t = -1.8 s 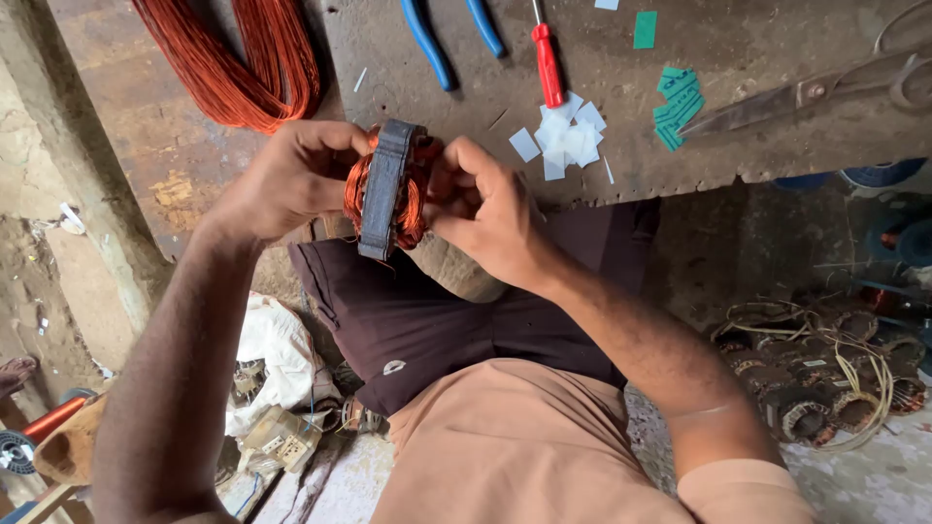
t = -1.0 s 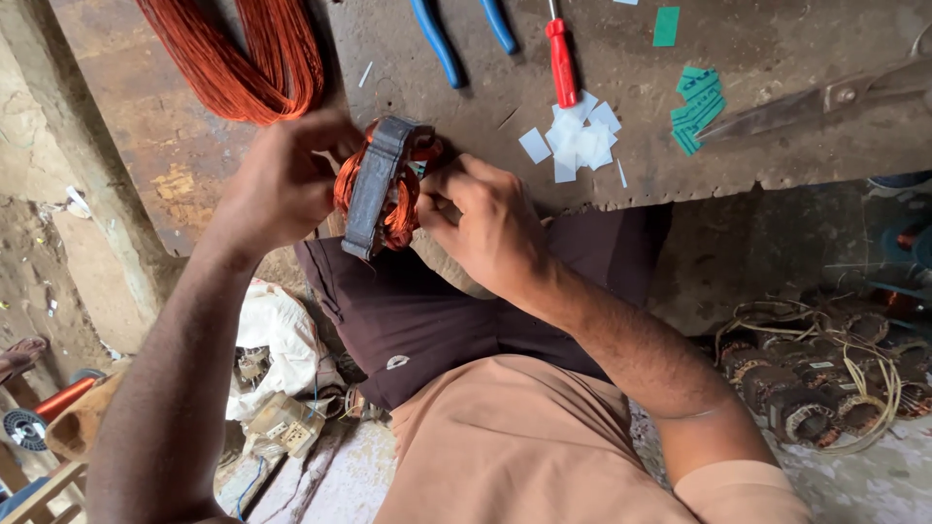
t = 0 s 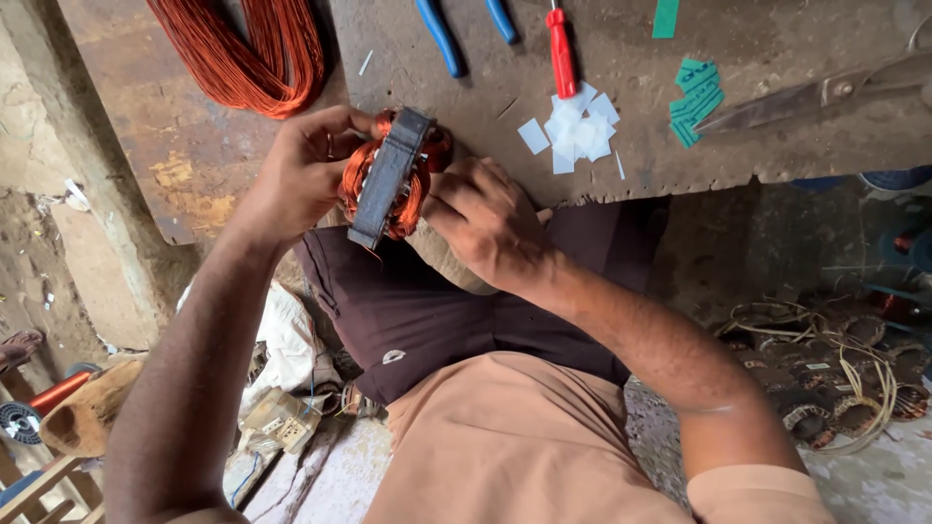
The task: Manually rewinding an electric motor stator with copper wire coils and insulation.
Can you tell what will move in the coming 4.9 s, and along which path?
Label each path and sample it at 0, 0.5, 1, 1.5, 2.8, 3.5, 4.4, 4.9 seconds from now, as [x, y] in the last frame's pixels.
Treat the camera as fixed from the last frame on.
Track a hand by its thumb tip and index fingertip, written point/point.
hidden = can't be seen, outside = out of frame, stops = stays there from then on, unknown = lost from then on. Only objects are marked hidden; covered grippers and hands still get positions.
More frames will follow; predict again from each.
small white insulation strip: hidden hidden hidden hidden [483, 273] [474, 303] hidden hidden
left hand: [382, 156]/[389, 136] [374, 159]/[390, 141] [378, 164]/[393, 140] [383, 168]/[386, 126] [475, 288]/[470, 258] [442, 302]/[445, 300] [391, 165]/[393, 137] [392, 162]/[401, 144]
right hand: [439, 218]/[432, 207] [431, 201]/[427, 193] [431, 207]/[426, 198] [422, 209]/[416, 200] [499, 283]/[496, 264] [485, 305]/[488, 294] [442, 198]/[451, 190] [451, 198]/[443, 195]

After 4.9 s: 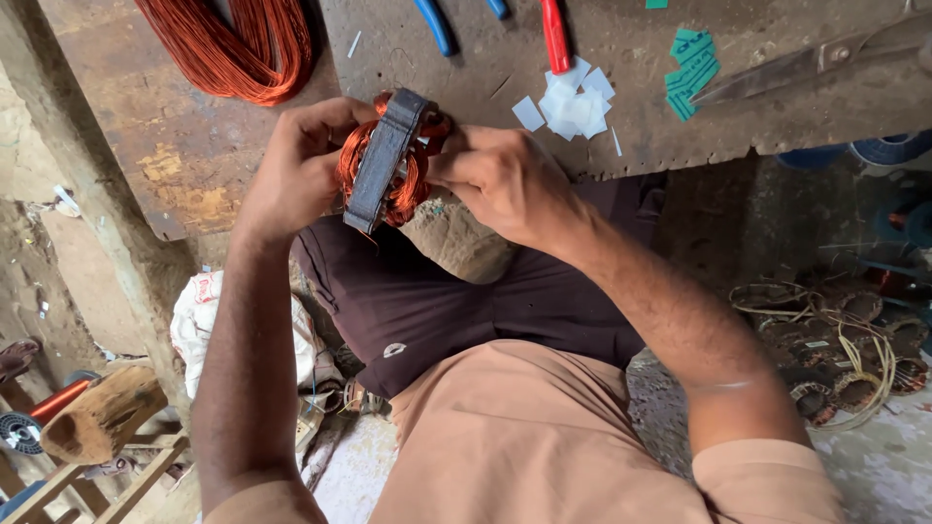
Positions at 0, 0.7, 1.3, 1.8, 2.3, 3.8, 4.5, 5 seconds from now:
motor stator with copper windings: [386, 160] [385, 155] [396, 161] [422, 143] [412, 160] [383, 160] [404, 136] [392, 138]
left hand: [382, 144]/[390, 126] [379, 139]/[392, 118] [388, 92]/[359, 45] [443, 145]/[430, 107] [436, 159]/[419, 126] [404, 174]/[392, 136] [427, 138]/[398, 103] [413, 132]/[387, 101]
right hand: [442, 180]/[435, 177] [451, 188]/[429, 179] [443, 194]/[435, 181] [423, 198]/[415, 189] [444, 203]/[429, 204] [410, 222]/[378, 209] [387, 210]/[386, 188] [399, 205]/[369, 207]

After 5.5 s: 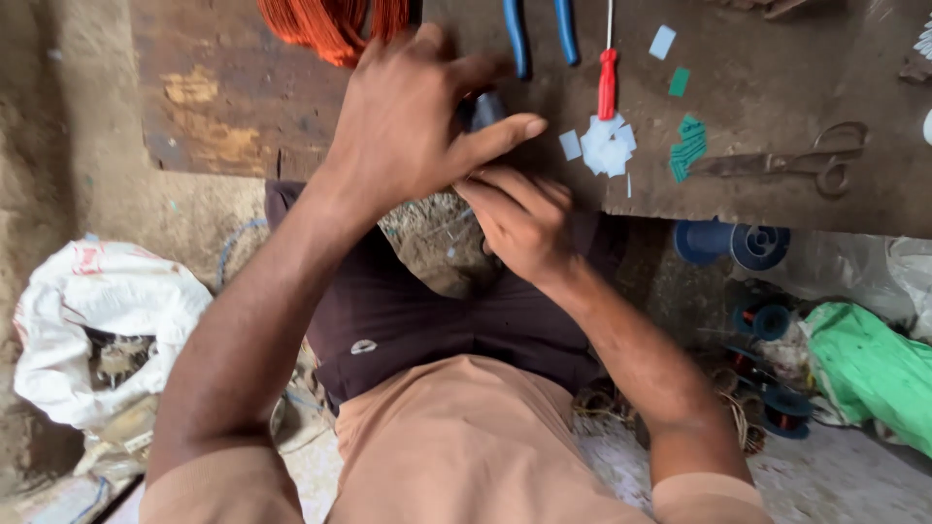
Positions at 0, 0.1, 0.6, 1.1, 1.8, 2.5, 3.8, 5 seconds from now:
motor stator with copper windings: [481, 119] [474, 126] [457, 151] [456, 170] [465, 154] [443, 163] [483, 139] [486, 143]
red-handled screwdriver: [607, 73] [607, 73] [607, 73] [607, 73] [607, 73] [618, 70] [488, 218] hidden
left hand: [530, 132]/[494, 64] [529, 147]/[488, 47] [483, 237]/[426, 116] [471, 252]/[424, 158] [331, 144]/[356, 84] [437, 162]/[421, 124] [497, 121]/[475, 107] [493, 89]/[493, 89]
right hand: [470, 186]/[464, 174] [489, 198]/[494, 191] [462, 224]/[484, 170] [476, 235]/[486, 192] [599, 150]/[579, 135] [604, 78]/[632, 57] [503, 250]/[500, 217] [417, 262]/[445, 259]

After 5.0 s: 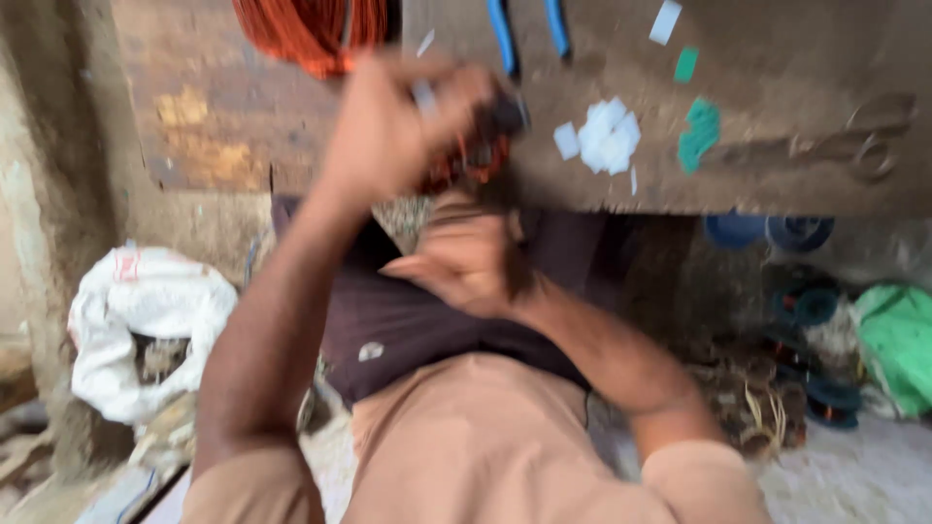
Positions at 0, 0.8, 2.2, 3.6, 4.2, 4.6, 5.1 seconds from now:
motor stator with copper windings: [466, 134] [474, 123] [491, 123] [461, 167] stops
red-handled screwdriver: hidden [480, 196] [480, 174] [592, 113] stops
left hand: [466, 79]/[468, 79] [505, 75]/[494, 59] [517, 64]/[480, 25] [436, 179]/[400, 125] [439, 178]/[403, 127] [397, 172]/[356, 111] unknown
right hand: [404, 259]/[434, 253] [442, 293]/[502, 288] [424, 240]/[469, 252] [473, 150]/[478, 110] [475, 151]/[479, 121] [515, 160]/[519, 110] [533, 157]/[563, 133]

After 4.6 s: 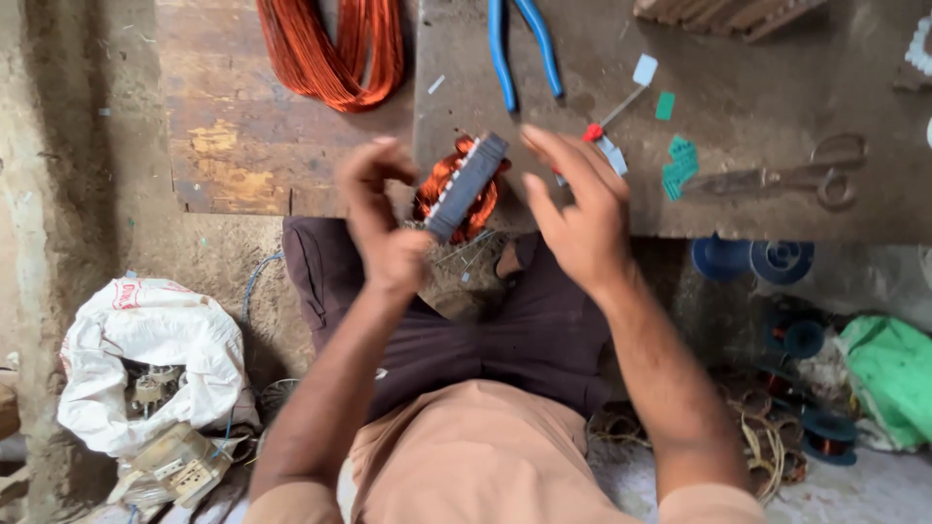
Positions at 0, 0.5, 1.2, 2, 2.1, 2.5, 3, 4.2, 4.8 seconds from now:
single copper wire coil: hidden hidden [634, 181] [564, 280] [552, 288] [533, 311] [534, 310] [534, 250] [555, 274]
right hand: [524, 185]/[528, 139] [541, 182]/[570, 160] [741, 273]/[819, 159] [595, 278]/[587, 258] [583, 286]/[580, 265] [595, 342]/[599, 327] [667, 315]/[639, 326] [513, 299]/[520, 278] [534, 306]/[541, 290]

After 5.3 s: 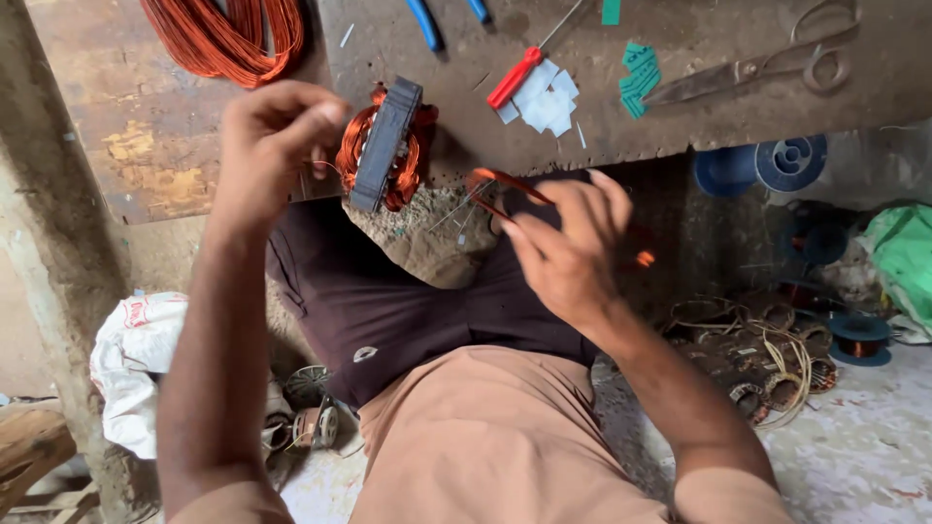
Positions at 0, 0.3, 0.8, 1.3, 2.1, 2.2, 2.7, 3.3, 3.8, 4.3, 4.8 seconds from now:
single copper wire coil: [546, 211] [509, 139] [457, 131] [440, 121] [442, 137] [448, 136] [455, 136] [455, 136] [455, 136] [465, 121] [465, 122]
small white insulation strip: hidden hidden hidden hidden hidden hidden [598, 162] [482, 261] [445, 151] hidden hidden
left hand: [323, 105]/[331, 103] [367, 140]/[382, 110] [367, 123]/[363, 114] [366, 113]/[357, 113] [369, 110]/[362, 104] [367, 113]/[364, 103] [365, 215]/[361, 215] [468, 269]/[471, 249] [293, 150]/[300, 151] [372, 113]/[365, 88] [376, 114]/[369, 112]
right hand: [508, 227]/[519, 218] [425, 150]/[438, 149] [424, 149]/[429, 143] [424, 143]/[430, 135] [544, 145]/[540, 129] [572, 124]/[569, 99] [591, 185]/[597, 171] [492, 264]/[496, 244] [451, 165]/[456, 151] [435, 153]/[437, 138] [445, 156]/[437, 139]

